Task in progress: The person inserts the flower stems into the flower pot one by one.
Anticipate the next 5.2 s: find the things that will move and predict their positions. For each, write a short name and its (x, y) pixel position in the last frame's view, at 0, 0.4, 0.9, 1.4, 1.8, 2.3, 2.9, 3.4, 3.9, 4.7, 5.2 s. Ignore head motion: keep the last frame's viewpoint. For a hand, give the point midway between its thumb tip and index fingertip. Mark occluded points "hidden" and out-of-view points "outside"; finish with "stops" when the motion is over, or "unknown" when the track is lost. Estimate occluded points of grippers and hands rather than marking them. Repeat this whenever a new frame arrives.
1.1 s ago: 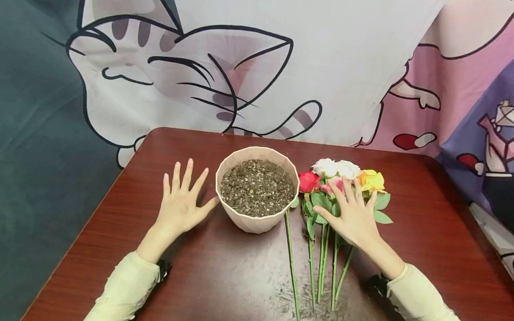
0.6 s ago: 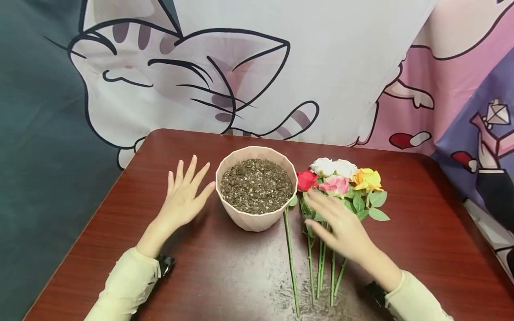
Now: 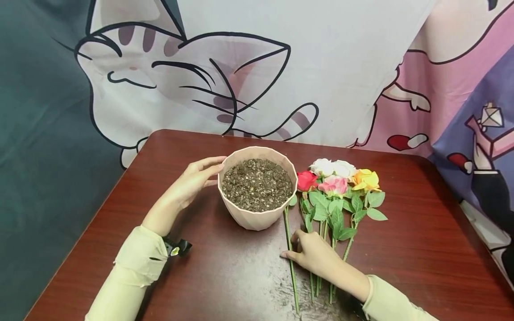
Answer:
red rose: (288, 225) (288, 225) (294, 215) (317, 179) (349, 124) (292, 94) (267, 85) (250, 102) (246, 104) (235, 97) (235, 97)
right hand: (286, 251) (287, 255) (294, 247) (313, 223) (323, 182) (284, 141) (250, 130) (244, 146) (242, 150) (243, 145) (279, 144)

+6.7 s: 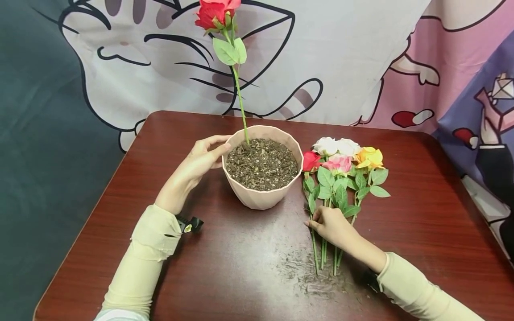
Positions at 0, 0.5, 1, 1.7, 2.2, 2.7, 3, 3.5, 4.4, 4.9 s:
red rose: (311, 204) (312, 203) (316, 199) (372, 107) (320, 79) (286, 90) (272, 94) (261, 96) (269, 94) (269, 94)
right hand: (310, 225) (313, 227) (317, 222) (350, 146) (305, 102) (273, 121) (265, 132) (260, 137) (283, 120) (331, 144)

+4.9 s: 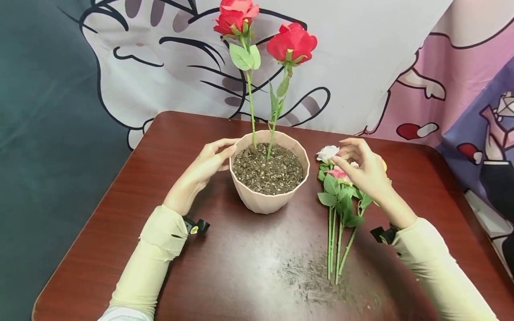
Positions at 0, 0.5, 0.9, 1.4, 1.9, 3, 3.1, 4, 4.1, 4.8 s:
white rose with many leaves: (331, 205) (331, 205) (331, 205) (330, 203) (333, 198) (378, 109) (380, 99) (329, 79) (324, 81) (313, 82)
right hand: (337, 152) (334, 201) (329, 225) (328, 229) (332, 226) (353, 159) (353, 146) (303, 123) (299, 127) (290, 137)

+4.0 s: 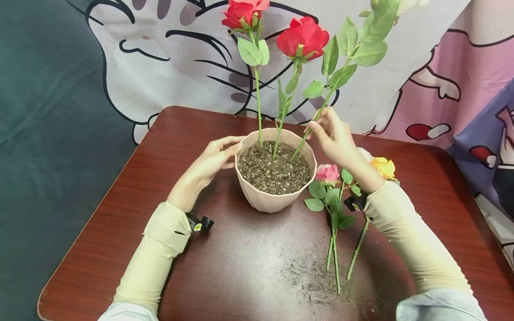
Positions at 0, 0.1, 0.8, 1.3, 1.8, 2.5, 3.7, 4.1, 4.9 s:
white rose with many leaves: (341, 76) (335, 78) (323, 79) (323, 85) stops
pink rose: (333, 217) (333, 217) (333, 217) (333, 217) (333, 217) (333, 217) (337, 215) (346, 207) (390, 164)
right hand: (312, 122) (307, 126) (298, 136) (307, 129) (347, 143) (353, 204) (338, 245) (342, 240) (370, 196)

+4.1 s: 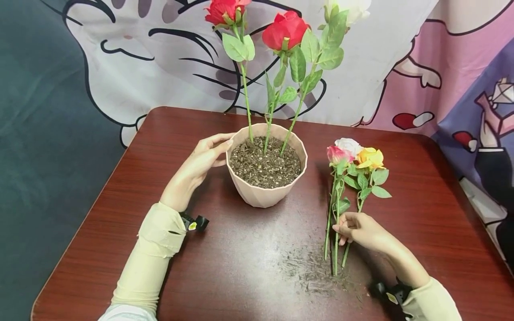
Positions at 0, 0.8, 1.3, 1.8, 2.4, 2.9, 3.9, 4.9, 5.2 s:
pink rose: (338, 198) (378, 153) (405, 90) (316, 91) (263, 102) (248, 106) (250, 98) stops
right hand: (336, 231) (360, 186) (352, 132) (285, 131) (259, 143) (253, 143) (269, 135) (362, 182) (349, 197)

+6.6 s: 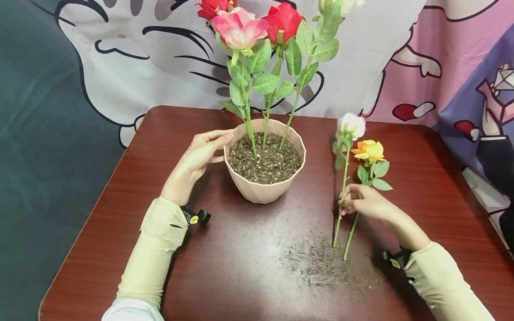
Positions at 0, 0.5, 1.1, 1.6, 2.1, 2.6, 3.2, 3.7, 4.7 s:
white rose with few leaves: (345, 174) (398, 99) (370, 59) (305, 84) (297, 90) (295, 91) (299, 88) stops
right hand: (342, 202) (360, 160) (323, 121) (284, 132) (278, 140) (275, 141) (291, 130) (361, 132) (369, 201)

